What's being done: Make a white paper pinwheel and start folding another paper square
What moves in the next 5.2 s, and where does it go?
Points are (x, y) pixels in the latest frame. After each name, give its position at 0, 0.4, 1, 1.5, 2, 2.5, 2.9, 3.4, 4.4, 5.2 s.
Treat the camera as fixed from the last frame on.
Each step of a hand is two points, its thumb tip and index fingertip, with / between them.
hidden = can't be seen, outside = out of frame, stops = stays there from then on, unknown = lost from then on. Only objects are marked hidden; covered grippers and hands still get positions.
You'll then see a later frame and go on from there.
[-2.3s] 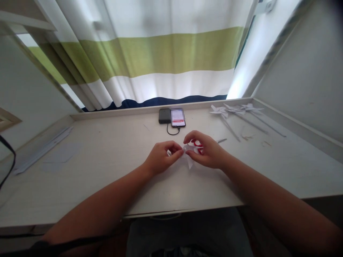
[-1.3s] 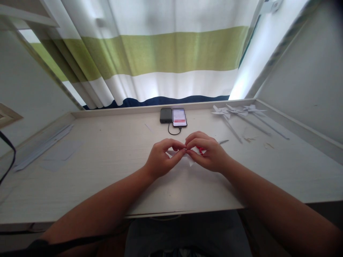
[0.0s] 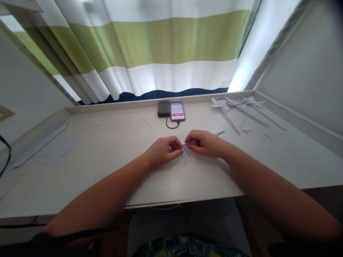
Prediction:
white paper pinwheel: (185, 149) (185, 150) (181, 150) (179, 145) (180, 145) stops
small pinwheel fastener: hidden hidden hidden hidden (203, 122) (183, 137) (184, 137) (184, 137) (184, 137) hidden
left hand: (182, 152)/(182, 150) (181, 149)/(180, 147) (178, 148)/(179, 145) (178, 148)/(178, 145) (179, 143)/(176, 140) (182, 140)/(177, 137) stops
right hand: (191, 146)/(188, 145) (190, 146)/(187, 144) (242, 128)/(245, 125) (244, 129)/(243, 129) (205, 121)/(205, 121) (185, 134)/(187, 135) (184, 135)/(185, 136) (185, 135)/(185, 136) (187, 137)/(187, 136) (185, 142)/(184, 140)

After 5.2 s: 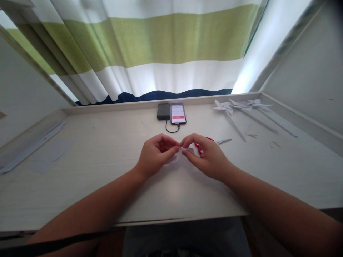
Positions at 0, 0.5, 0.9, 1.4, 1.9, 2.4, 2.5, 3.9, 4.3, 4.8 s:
white paper pinwheel: (181, 152) (181, 152) (181, 153) (182, 153) (182, 154) (180, 154) (181, 154) (183, 157) stops
left hand: (180, 150)/(176, 145) (181, 151)/(177, 145) (183, 153)/(177, 145) (182, 155)/(179, 145) (182, 154)/(179, 145) (166, 138)/(169, 136) (166, 140)/(170, 138) (179, 155)/(179, 155) (180, 157)/(181, 154) (180, 158)/(182, 155)
right hand: (185, 152)/(184, 150) (184, 154)/(184, 151) (185, 153)/(185, 152) (187, 154)/(187, 155) (187, 154)/(187, 155) (190, 150)/(191, 150) (191, 149)/(192, 149) (187, 153)/(186, 152) stops

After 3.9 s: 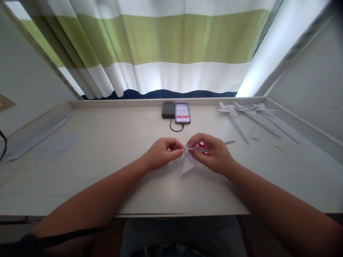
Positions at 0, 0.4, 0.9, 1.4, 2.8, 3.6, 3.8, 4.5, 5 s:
left hand: (184, 152)/(184, 152) (185, 154)/(186, 152) (185, 155)/(186, 153) (185, 153)/(186, 153) (185, 155)/(187, 148) (179, 144)/(184, 140) (173, 134)/(174, 132) (182, 154)/(184, 152) (180, 152)/(179, 154)
right hand: (192, 151)/(192, 150) (192, 151)/(192, 149) (193, 151)/(192, 150) (193, 152)/(191, 150) (192, 153)/(189, 151) (195, 150)/(192, 150) (195, 153)/(193, 155) (195, 157)/(194, 159) (197, 157)/(195, 159)

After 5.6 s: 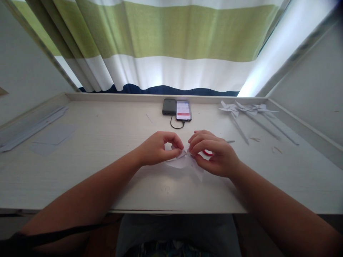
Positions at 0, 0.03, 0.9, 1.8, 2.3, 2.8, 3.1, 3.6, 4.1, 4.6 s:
white paper pinwheel: (187, 158) (187, 159) (185, 165) (187, 165) (187, 155) (187, 154) (187, 155) (188, 157) stops
left hand: (182, 152)/(183, 151) (183, 153)/(183, 152) (181, 160)/(182, 158) (182, 163)/(183, 160) (180, 155)/(177, 152) (182, 151)/(176, 153) (183, 152)/(183, 152) (185, 153)/(184, 155) stops
right hand: (196, 156)/(194, 159) (195, 157)/(193, 159) (192, 162)/(189, 165) (195, 162)/(193, 165) (194, 155)/(193, 155) (194, 152)/(193, 151) (195, 153)/(194, 152) (195, 155)/(192, 154) (194, 156)/(191, 157) (194, 157)/(191, 159)

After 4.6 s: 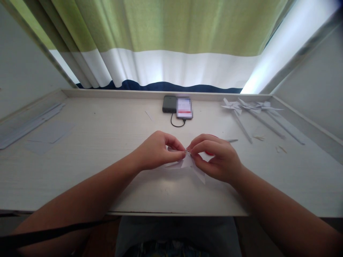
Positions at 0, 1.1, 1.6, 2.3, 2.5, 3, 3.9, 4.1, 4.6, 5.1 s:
white paper pinwheel: (188, 160) (187, 159) (187, 159) (184, 155) (184, 156) (184, 157) (188, 150) (189, 150) (190, 153) (184, 152)
left hand: (187, 155)/(186, 155) (186, 155)/(183, 155) (186, 152)/(182, 155) (184, 148)/(180, 151) (184, 148)/(181, 151) (187, 148)/(181, 152) (187, 144)/(186, 142) (188, 144)/(189, 142) (190, 145)/(190, 141) (186, 148)/(187, 147)
right hand: (195, 157)/(192, 159) (194, 155)/(192, 154) (193, 153)/(192, 152) (194, 152)/(192, 153) (194, 151)/(192, 154) (194, 152)/(191, 154) (196, 150)/(194, 150) (197, 149)/(196, 146) (198, 148)/(195, 148) (193, 152)/(188, 152)

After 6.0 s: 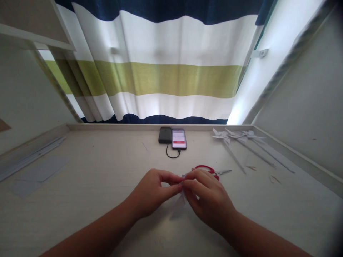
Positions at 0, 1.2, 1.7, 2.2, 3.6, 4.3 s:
white paper pinwheel: (182, 194) (187, 180) (191, 177) (186, 179) (189, 176) (179, 194)
left hand: (185, 186)/(187, 179) outside/(202, 249) unknown
right hand: (188, 186)/(183, 188) (195, 177)/(192, 178) (196, 175)/(193, 175) (196, 176)/(193, 176) (197, 176)/(194, 178) (190, 200)/(187, 204)

